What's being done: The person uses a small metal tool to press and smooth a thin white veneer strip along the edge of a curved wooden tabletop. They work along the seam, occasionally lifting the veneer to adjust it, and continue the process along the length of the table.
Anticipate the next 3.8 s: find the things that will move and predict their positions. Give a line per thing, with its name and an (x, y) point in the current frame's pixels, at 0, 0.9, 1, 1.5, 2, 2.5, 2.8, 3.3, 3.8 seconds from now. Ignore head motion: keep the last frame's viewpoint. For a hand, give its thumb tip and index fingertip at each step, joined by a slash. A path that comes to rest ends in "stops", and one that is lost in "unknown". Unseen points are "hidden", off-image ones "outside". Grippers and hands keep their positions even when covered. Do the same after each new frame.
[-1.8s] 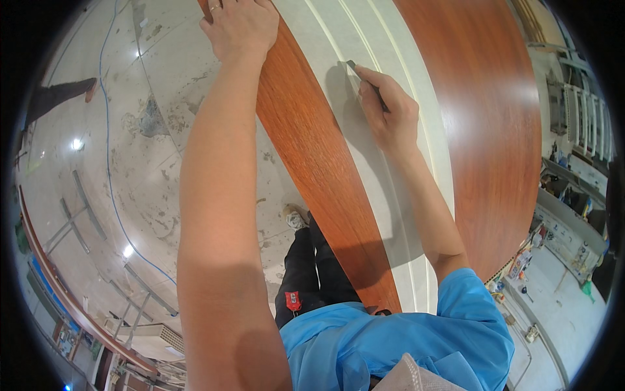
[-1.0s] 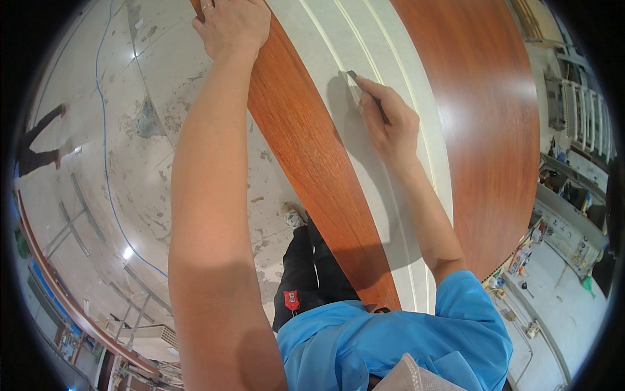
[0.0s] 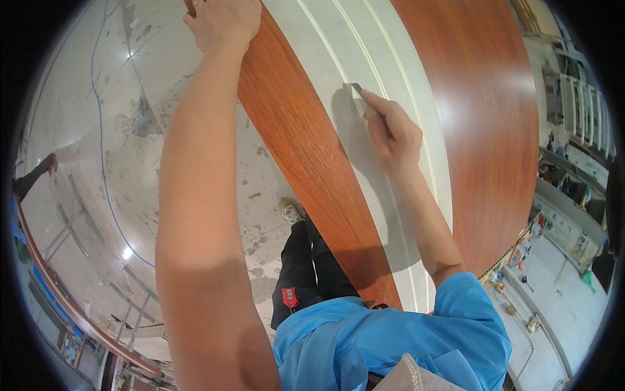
small metal blade tool: (370, 105) (382, 133) (381, 133) (392, 137) (393, 140) (394, 144) (395, 147) (397, 153) (399, 160)
right hand: (370, 109)/(366, 96) (384, 140)/(379, 125) (383, 139)/(379, 125) (391, 139)/(387, 124) (391, 142)/(387, 130) (393, 144)/(389, 135) (393, 148)/(390, 137) (395, 155)/(392, 143) (398, 163)/(395, 152)

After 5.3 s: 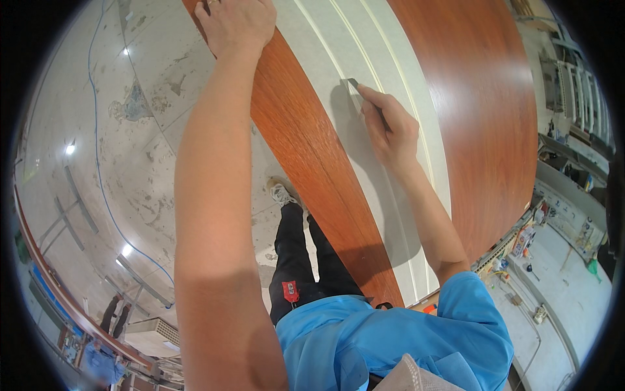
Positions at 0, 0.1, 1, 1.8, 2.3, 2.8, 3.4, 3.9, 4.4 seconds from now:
small metal blade tool: (367, 100) (368, 100) (375, 121) (380, 138) (386, 150) (386, 152) (386, 147) stops
right hand: (367, 104)/(361, 91) (368, 105)/(362, 91) (376, 125)/(370, 113) (382, 144)/(377, 130) (388, 157)/(383, 142) (388, 156)/(385, 143) (385, 148)/(382, 138) stops

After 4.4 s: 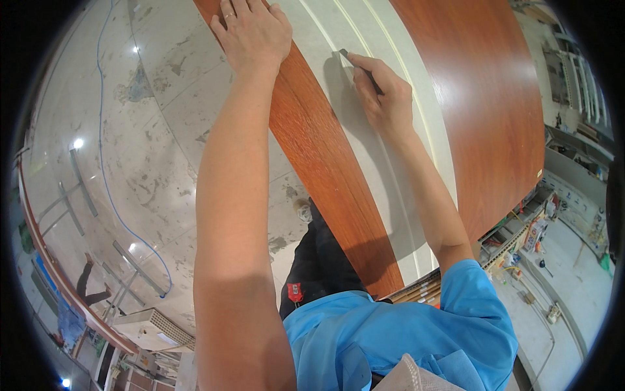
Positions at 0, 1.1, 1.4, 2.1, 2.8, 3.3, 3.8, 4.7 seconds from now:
small metal blade tool: (359, 68) (365, 81) (366, 86) (370, 97) (376, 111) (379, 123) (384, 135) (391, 153)
right hand: (358, 71)/(352, 59) (364, 84)/(358, 71) (366, 88)/(359, 76) (371, 100)/(365, 87) (376, 114)/(371, 100) (380, 127)/(376, 113) (386, 138)/(381, 126) (394, 158)/(391, 145)

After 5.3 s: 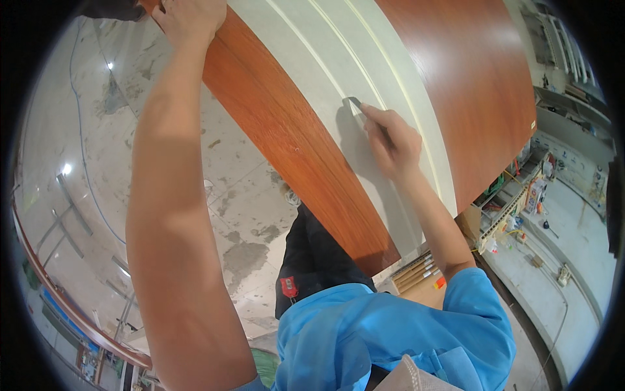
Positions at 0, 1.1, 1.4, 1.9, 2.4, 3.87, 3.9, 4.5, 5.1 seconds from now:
small metal blade tool: (367, 117) (354, 113) (362, 110) (364, 110) (368, 115) (380, 140) (381, 141) (385, 151) (390, 161)
left hand: outside (266, 46)/(237, 24) (270, 40)/(239, 21) (266, 40)/(234, 20) (264, 38)/(231, 19) unknown
right hand: (372, 123)/(365, 108) (358, 118)/(352, 101) (363, 113)/(357, 99) (366, 112)/(359, 100) (367, 117)/(362, 105) (382, 143)/(377, 132) (382, 143)/(377, 132) (387, 154)/(382, 143) (392, 166)/(388, 156)

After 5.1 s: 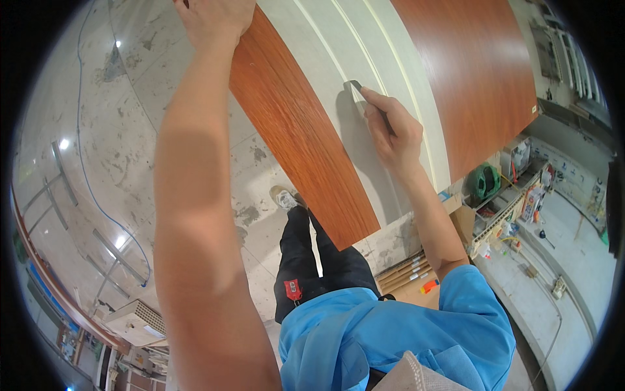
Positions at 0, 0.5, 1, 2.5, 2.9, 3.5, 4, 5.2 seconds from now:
small metal blade tool: (367, 101) (371, 113) (376, 125) (388, 160) (391, 170) (394, 184) (396, 193) (400, 213)
right hand: (370, 107)/(365, 93) (375, 119)/(369, 104) (380, 131)/(375, 116) (395, 170)/(391, 156) (397, 181)/(394, 167) (400, 193)/(399, 182) (402, 203)/(400, 193) (406, 225)/(405, 216)

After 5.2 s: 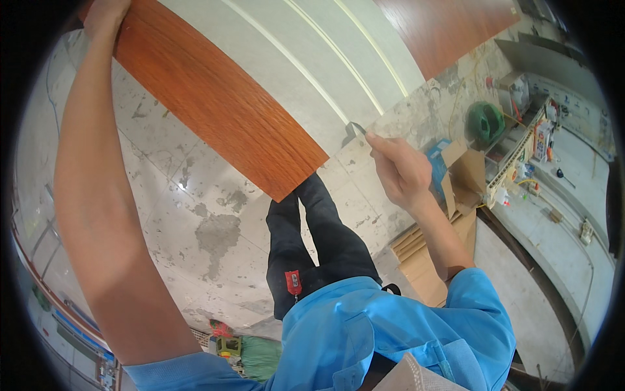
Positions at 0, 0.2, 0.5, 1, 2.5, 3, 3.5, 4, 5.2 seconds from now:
small metal blade tool: (362, 135) (365, 137) (373, 162) (409, 165) (340, 147) stops
right hand: (379, 152)/(368, 135) (381, 157)/(371, 139) (386, 177)/(378, 162) (418, 179)/(420, 155) (349, 156)/(344, 144) (348, 157)/(343, 144) (347, 157)/(343, 147) (344, 159)/(338, 152) (342, 158)/(337, 153)

